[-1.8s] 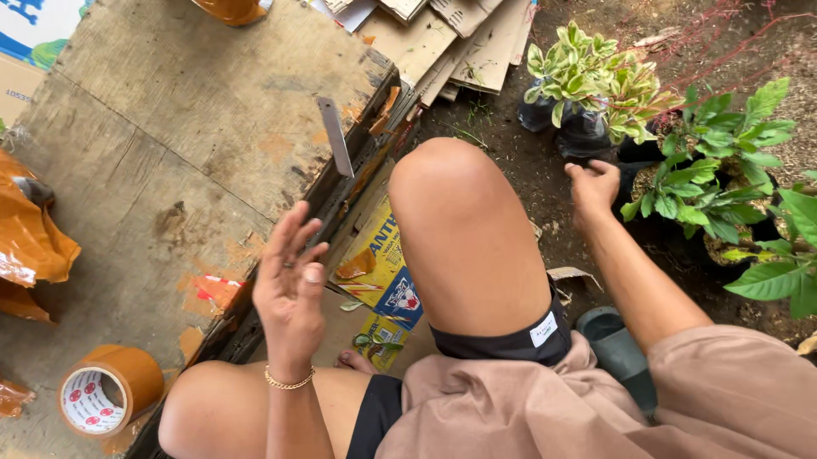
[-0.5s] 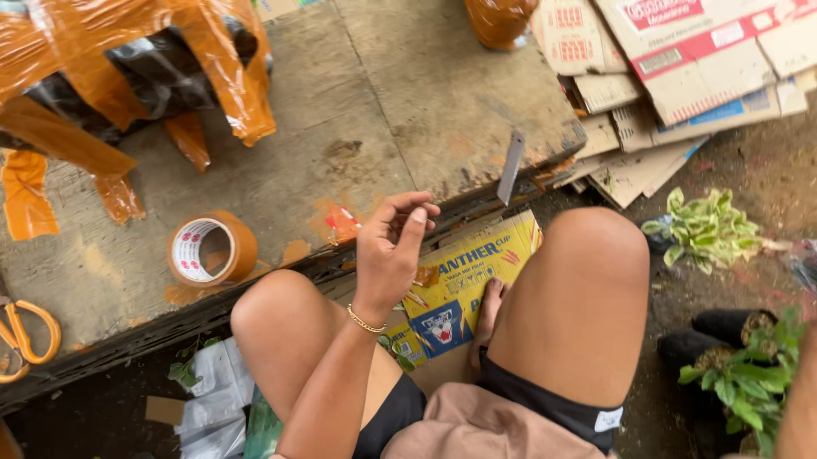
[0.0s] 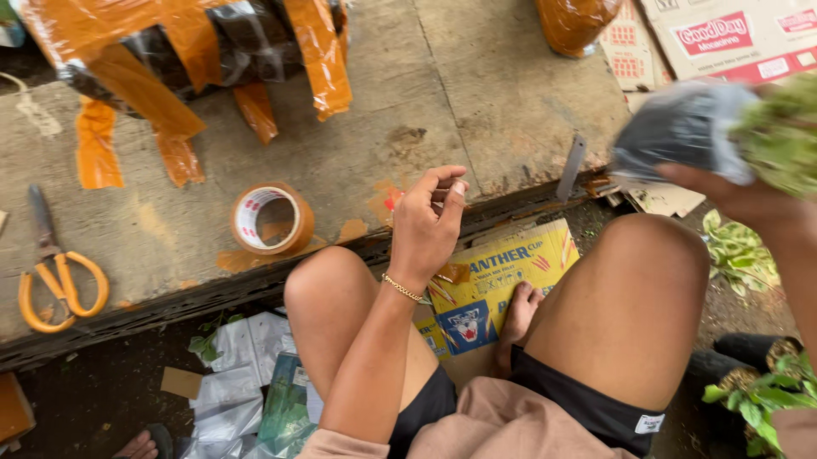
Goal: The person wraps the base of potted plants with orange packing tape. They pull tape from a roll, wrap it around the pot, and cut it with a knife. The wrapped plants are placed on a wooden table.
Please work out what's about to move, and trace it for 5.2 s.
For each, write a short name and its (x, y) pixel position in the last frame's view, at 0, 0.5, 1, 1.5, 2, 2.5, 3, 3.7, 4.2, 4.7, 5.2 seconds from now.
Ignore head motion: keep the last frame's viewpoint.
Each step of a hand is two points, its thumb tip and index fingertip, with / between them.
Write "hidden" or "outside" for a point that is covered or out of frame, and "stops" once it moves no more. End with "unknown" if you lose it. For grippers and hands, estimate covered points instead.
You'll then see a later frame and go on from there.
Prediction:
variegated plant in black plastic-wrapped pot: (715, 135) (444, 58) (466, 59) (466, 59) (466, 59) (466, 59) (466, 59) (466, 59) (466, 59) hidden hidden
variegated plant in black plastic-wrapped pot: (734, 252) (734, 252) (734, 252) (734, 252) (759, 240) outside (732, 237) (456, 147) (442, 128) (451, 151) (461, 153)
left hand: (460, 186)/(460, 171) (447, 179)/(446, 163) (470, 193)/(450, 206) (466, 208)/(466, 185) (401, 239)/(398, 226) (473, 301)/(477, 270) (566, 267)/(534, 150) (467, 182)/(397, 157) (439, 185)/(384, 131) (451, 197)/(394, 140) (444, 152)/(406, 122)
right hand: (665, 171)/(710, 93) (436, 82)/(452, 11) (702, 160)/(682, 198) (644, 288)/(725, 292) (680, 247)/(744, 249) (769, 243)/outside (645, 219)/(658, 131) (476, 162)/(473, 131) (477, 139)/(464, 124) (478, 163)/(487, 153) (484, 147)/(489, 146)

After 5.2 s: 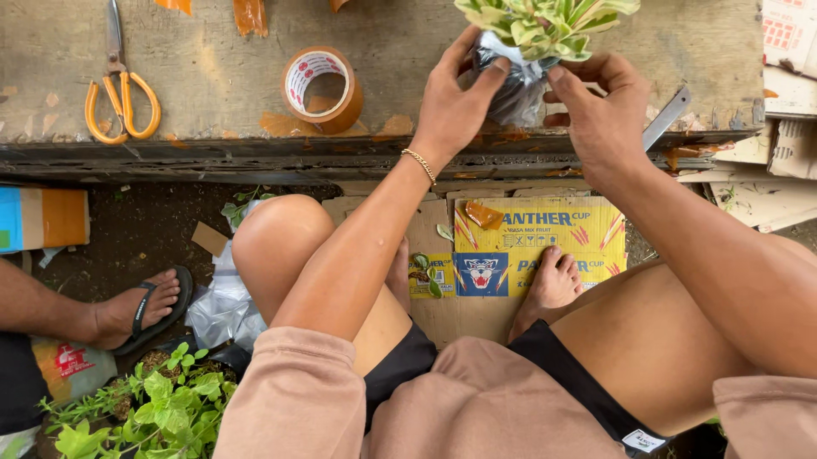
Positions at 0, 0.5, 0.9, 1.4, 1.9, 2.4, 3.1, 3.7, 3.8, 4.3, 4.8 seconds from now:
roll of orange packing tape: (322, 89) (322, 89) (322, 89) (322, 89) (322, 89) (326, 89) (413, 111) (533, 183) (530, 191) (527, 233) (547, 214)
left hand: (507, 63)/(477, 22) (434, 47)/(432, 24) (390, 73)/(372, 31) (484, 109)/(461, 52) (453, 105)/(467, 40) (307, 109)/(301, 51) (405, 156)/(372, 71) (529, 240)/(499, 143) (533, 227)/(517, 143) (514, 224)/(497, 213) (489, 171)/(488, 177)
right hand: (555, 68)/(561, 69) (532, 79)/(531, 112) (533, 75)/(532, 65) (537, 95)/(527, 79) (547, 84)/(539, 66) (552, 65)/(537, 57) (522, 139)/(515, 125) (550, 236)/(556, 221) (549, 243)/(556, 226) (534, 276)/(534, 247) (561, 206)/(566, 216)

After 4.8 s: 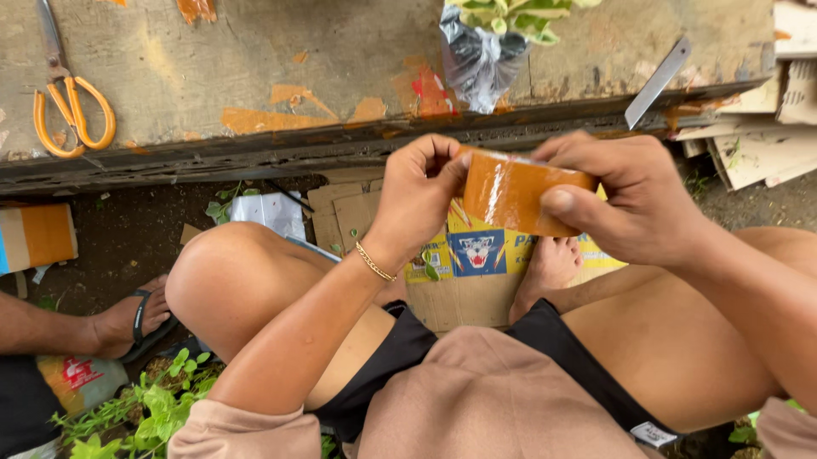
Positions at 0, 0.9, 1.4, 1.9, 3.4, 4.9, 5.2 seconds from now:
variegated plant in black plastic-wrapped pot: (490, 43) (490, 43) (490, 43) (490, 43) (490, 43) outside outside
roll of orange packing tape: (536, 195) (596, 65) (591, 56) (588, 37) (581, 13) (569, 123) (577, 133)
left hand: (472, 151)/(472, 157) (435, 43)/(432, 60) (441, 31)/(425, 48) (461, 30)/(424, 45) (454, 29)/outside (545, 38)/outside (546, 98)/(472, 39)
right hand: (548, 189)/(555, 197) (583, 28)/(597, 38) (578, 21)/(591, 25) (575, 20)/(599, 30) outside/(592, 24) (561, 114)/(561, 119) (566, 117)/(564, 124)

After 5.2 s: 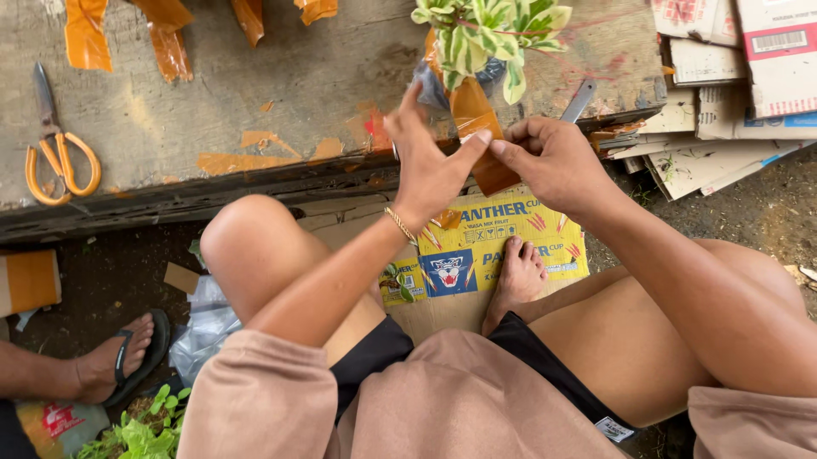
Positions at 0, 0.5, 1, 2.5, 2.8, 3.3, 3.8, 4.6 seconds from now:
roll of orange packing tape: (493, 159) (492, 150) (502, 149) (512, 151) (501, 162) (427, 166) (345, 144) (335, 136)
gray metal knife blade: (578, 102) (565, 124) (567, 101) hidden (576, 130) (580, 55) (569, 53) (569, 53)
left hand: (481, 131)/(413, 85) (479, 118)/(477, 123) (491, 121)/(491, 110) (505, 127)/(500, 114) (499, 124)/(506, 128) (431, 136)/(446, 129) (318, 118)/(325, 106) (309, 117)/(311, 103)
right hand: (497, 146)/(499, 152) (591, 137)/(566, 96) (589, 110)/(590, 95) (492, 98)/(484, 96) (624, 124)/(615, 115) (623, 58)/(612, 36) (452, 92)/(471, 67) (455, 106)/(485, 34)

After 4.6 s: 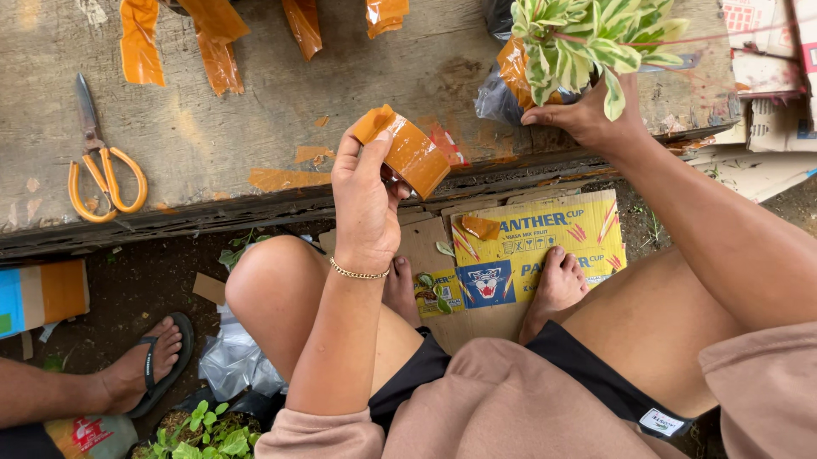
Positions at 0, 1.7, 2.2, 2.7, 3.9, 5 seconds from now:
variegated plant in black plastic-wrapped pot: (549, 69) (508, 102) (510, 99) (471, 133) (497, 107) (497, 107)
roll of orange packing tape: (406, 154) (439, 175) (434, 173) (468, 197) (534, 215) (635, 158)
left hand: (381, 134)/(383, 120) (420, 155)/(421, 143) (414, 151)/(415, 138) (463, 196)/(444, 166) (477, 189)/(480, 189) (502, 148)/(502, 140)
right hand: (522, 120)/(559, 46) (526, 111)/(521, 102) (490, 122)/(521, 79) (480, 136)/(490, 129) (542, 262)/(532, 209) (626, 117)/(654, 144)

